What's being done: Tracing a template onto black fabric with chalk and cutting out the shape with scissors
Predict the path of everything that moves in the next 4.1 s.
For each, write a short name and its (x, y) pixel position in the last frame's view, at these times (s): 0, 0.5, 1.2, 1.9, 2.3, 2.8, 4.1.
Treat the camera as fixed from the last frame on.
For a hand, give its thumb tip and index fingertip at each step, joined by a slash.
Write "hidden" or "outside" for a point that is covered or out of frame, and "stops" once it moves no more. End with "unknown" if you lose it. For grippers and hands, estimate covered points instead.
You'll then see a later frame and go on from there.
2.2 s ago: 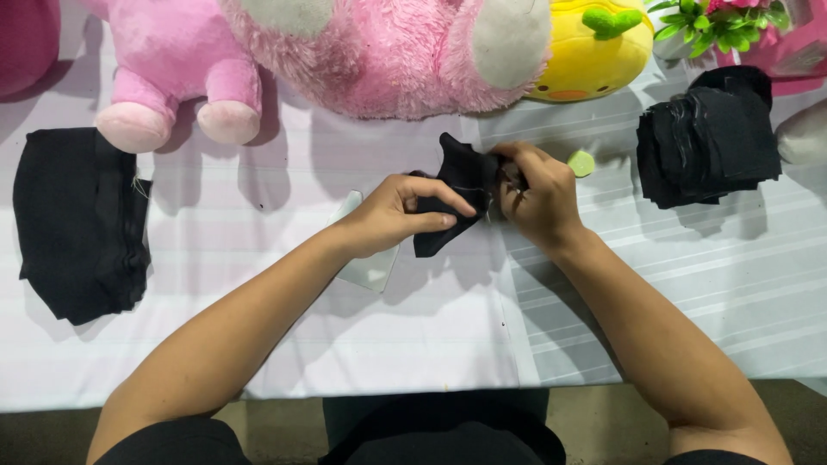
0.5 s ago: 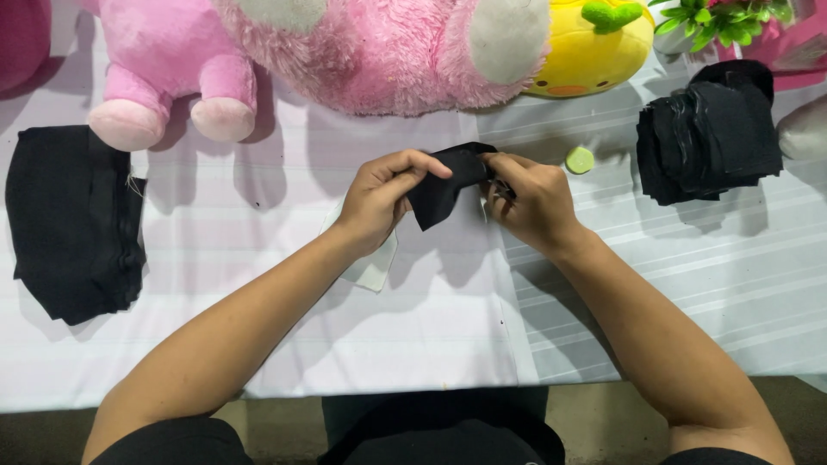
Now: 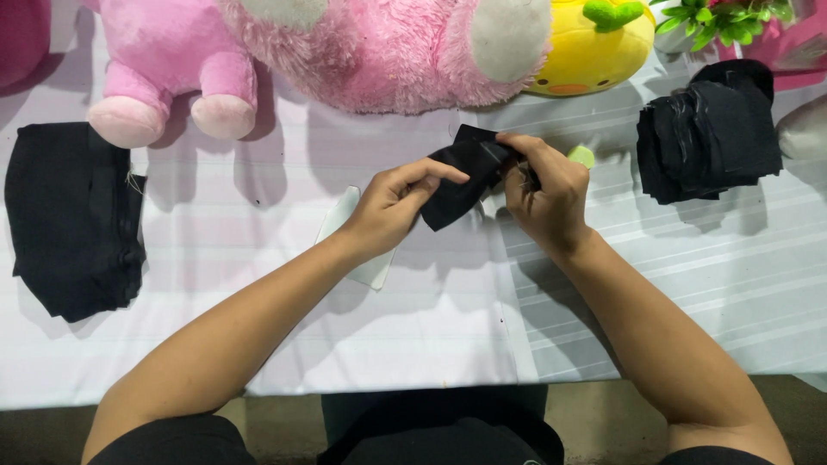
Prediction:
black fabric piece with chalk marks: (463, 174) (458, 172) (459, 172) (461, 164) (463, 168) (446, 162) (452, 183)
small black thread snips: (527, 178) (526, 177) (526, 177) (529, 172) (545, 162) (531, 181) (519, 183)
left hand: (434, 177)/(461, 172) (441, 194)/(463, 202) (436, 194)/(461, 198) (433, 181)/(459, 178) (430, 199)/(451, 143) (414, 153)/(427, 132) (441, 207)/(481, 184)
right hand: (519, 153)/(497, 144) (522, 160)/(499, 148) (520, 159)/(499, 150) (517, 154)/(500, 144) (527, 143)/(515, 130) (509, 161)/(494, 146) (503, 162)/(482, 152)

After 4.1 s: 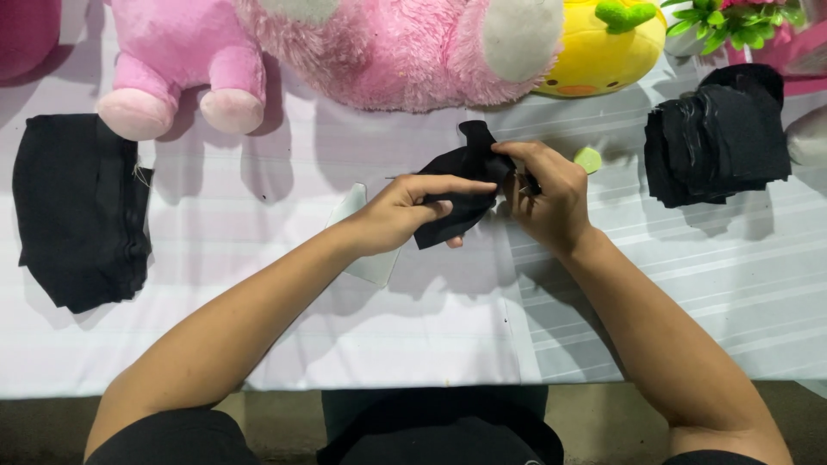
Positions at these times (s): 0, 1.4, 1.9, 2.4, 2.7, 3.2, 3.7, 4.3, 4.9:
black fabric piece with chalk marks: (460, 181) (467, 172) (464, 177) (454, 173) (459, 185) (456, 188) (452, 193) (458, 198) (454, 179)
small black thread snips: (527, 182) (533, 184) (535, 183) (518, 200) (522, 192) (519, 188) (513, 194) (517, 196) (523, 180)
left hand: (449, 205)/(489, 182) (439, 190)/(460, 175) (459, 207)/(476, 158) (453, 180)/(453, 149) (448, 172)/(463, 159) (444, 171)/(466, 174) (434, 162)/(462, 140) (449, 180)/(470, 168) (441, 178)/(454, 159)
right hand: (511, 161)/(490, 151) (512, 158)/(498, 152) (513, 156)/(500, 151) (482, 187)/(481, 159) (487, 171)/(477, 159) (495, 168)/(482, 160) (498, 177)/(478, 170) (494, 175)/(481, 170) (510, 167)/(493, 157)

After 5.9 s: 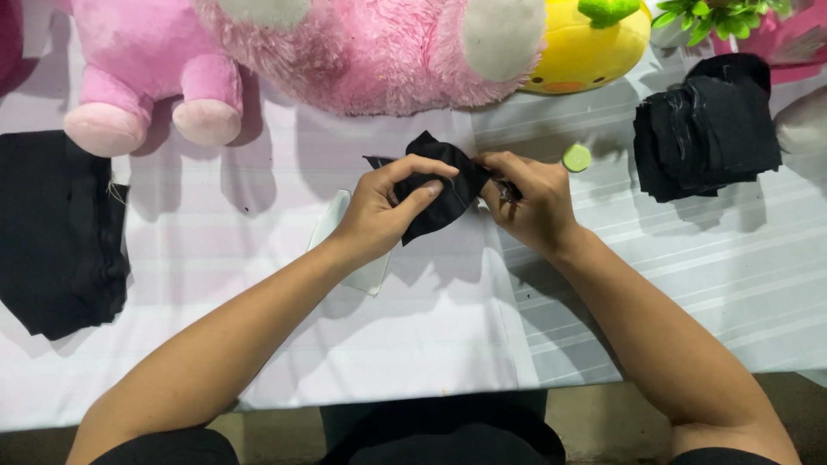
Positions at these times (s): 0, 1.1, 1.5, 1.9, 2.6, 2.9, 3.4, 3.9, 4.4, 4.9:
black fabric piece with chalk marks: (437, 185) (435, 185) (428, 177) (430, 175) (440, 180) (438, 178) (429, 175) (428, 170) (427, 171) (412, 164)
small black thread snips: (507, 190) (503, 192) (501, 194) (501, 195) (511, 183) (514, 181) (510, 199) (505, 198) (499, 203) (474, 186)
left hand: (437, 185)/(452, 171) (426, 177)/(439, 169) (428, 180)/(442, 186) (427, 179)/(443, 180) (426, 189)/(448, 188) (430, 191)/(451, 188) (425, 172)/(438, 155) (432, 191)/(450, 188) (441, 199)/(460, 189) (424, 172)/(433, 159)
right hand: (479, 173)/(476, 171) (484, 177)/(471, 171) (482, 180)/(469, 173) (479, 180)/(472, 173) (492, 167)/(484, 163) (494, 166)/(487, 159) (471, 183)/(471, 141) (466, 176)/(457, 154) (462, 185)/(460, 166) (479, 195)/(453, 182)

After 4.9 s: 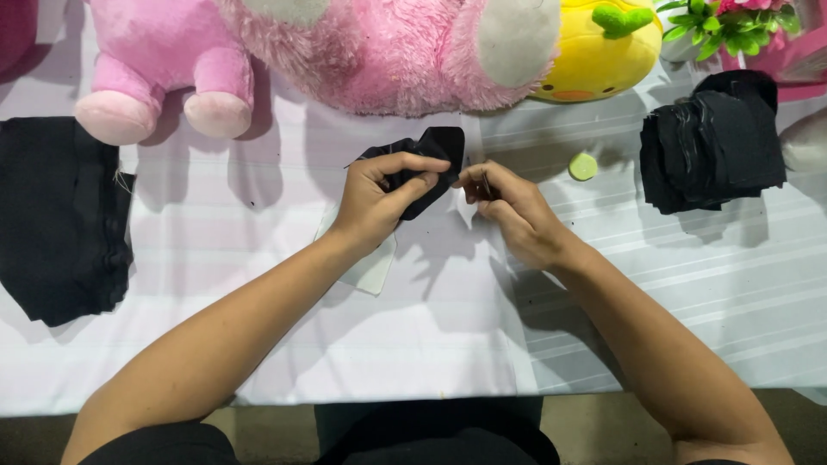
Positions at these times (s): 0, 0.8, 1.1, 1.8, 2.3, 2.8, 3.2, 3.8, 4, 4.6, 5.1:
small black thread snips: (481, 190) (478, 221) (479, 223) (470, 216) (470, 216) (475, 221) stops
left hand: (432, 175)/(442, 162) (430, 178)/(443, 162) (433, 179)/(443, 164) (434, 179)/(445, 159) (436, 185)/(445, 159) (440, 188)/(449, 159) (441, 188)/(448, 157) (446, 192)/(452, 153) (445, 193)/(450, 151) (447, 197)/(450, 153) (451, 204)/(455, 157)
right hand: (485, 199)/(460, 185) (475, 202)/(444, 210) (473, 200)/(448, 214) (467, 196)/(444, 212) (466, 196)/(445, 215) (465, 197)/(447, 214) (464, 197)/(446, 213) (464, 198)/(441, 206) (464, 198)/(439, 204) (463, 196)/(445, 210) (464, 196)/(447, 211)

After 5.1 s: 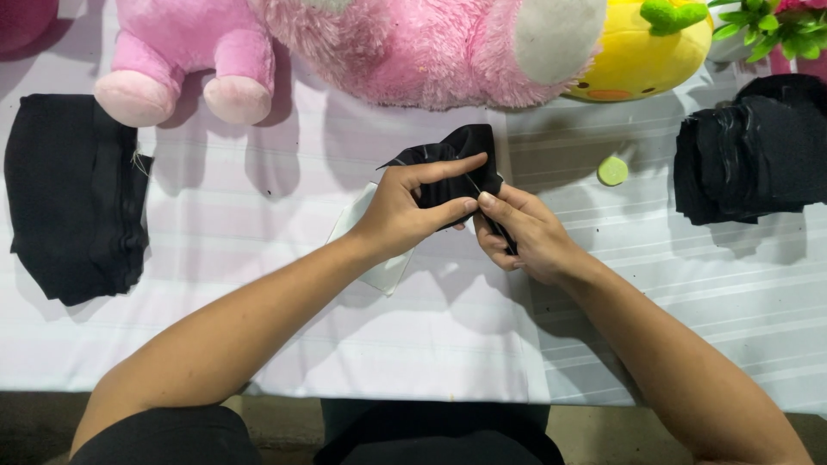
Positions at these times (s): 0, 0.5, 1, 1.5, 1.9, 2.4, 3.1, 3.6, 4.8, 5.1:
black fabric piece with chalk marks: (452, 171) (449, 175) (457, 189) (468, 181) (467, 184) (474, 177) (468, 177) (458, 221) (444, 300) (439, 256)
small black thread snips: (499, 226) (500, 216) (524, 188) (545, 185) (536, 189) (548, 186) (501, 207) (471, 267) (456, 320) (451, 311)
left hand: (474, 204)/(480, 155) (458, 171)/(475, 135) (477, 199)/(498, 175) (456, 174)/(465, 138) (455, 187)/(476, 158) (439, 212)/(443, 152) (421, 289)/(431, 257) (362, 258)/(382, 265) (521, 189)/(536, 232) (533, 201)/(541, 239)
right hand: (486, 195)/(467, 209) (493, 194)/(474, 203) (503, 180)/(487, 185) (525, 172)/(514, 185) (518, 173)/(509, 185) (534, 170)/(519, 183) (484, 198)/(484, 206) (463, 267)/(463, 260) (451, 306)/(455, 294) (446, 298)/(456, 291)

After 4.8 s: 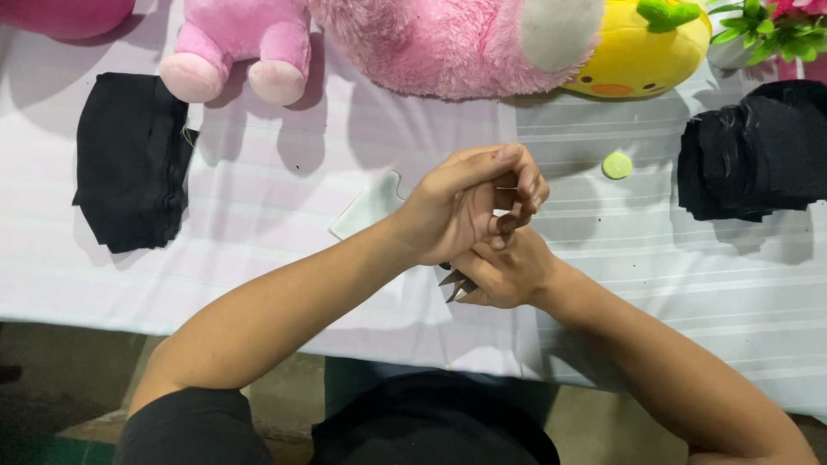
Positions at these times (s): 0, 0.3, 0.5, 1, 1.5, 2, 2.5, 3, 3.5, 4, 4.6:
black fabric piece with chalk marks: (446, 266) (444, 228) (443, 204) (455, 236) (454, 229) (435, 253) (441, 286) (482, 218) (452, 243) (439, 254) (451, 210)
small black thread snips: (456, 285) (452, 281) (454, 276) (459, 263) (475, 240) (462, 242) (493, 242) (726, 274) hidden hidden hidden
left hand: (514, 147)/(527, 190) (524, 158)/(532, 197) (572, 195)/(569, 227) (480, 187)/(441, 194) (322, 291)/(314, 290) (301, 291)/(308, 292) (447, 253)/(423, 266) (491, 181)/(483, 195) (478, 177)/(508, 149) (470, 225)/(493, 232) (463, 198)/(477, 192)
right hand: (452, 272)/(456, 262) (448, 268)/(459, 263) (446, 262)/(464, 260) (461, 258)/(476, 253) (485, 248)/(503, 251) (471, 248)/(484, 251) (509, 262)/(521, 258) (710, 241)/(693, 228) (614, 293)/(592, 303) (629, 156)/(631, 146) (559, 203)/(540, 193)

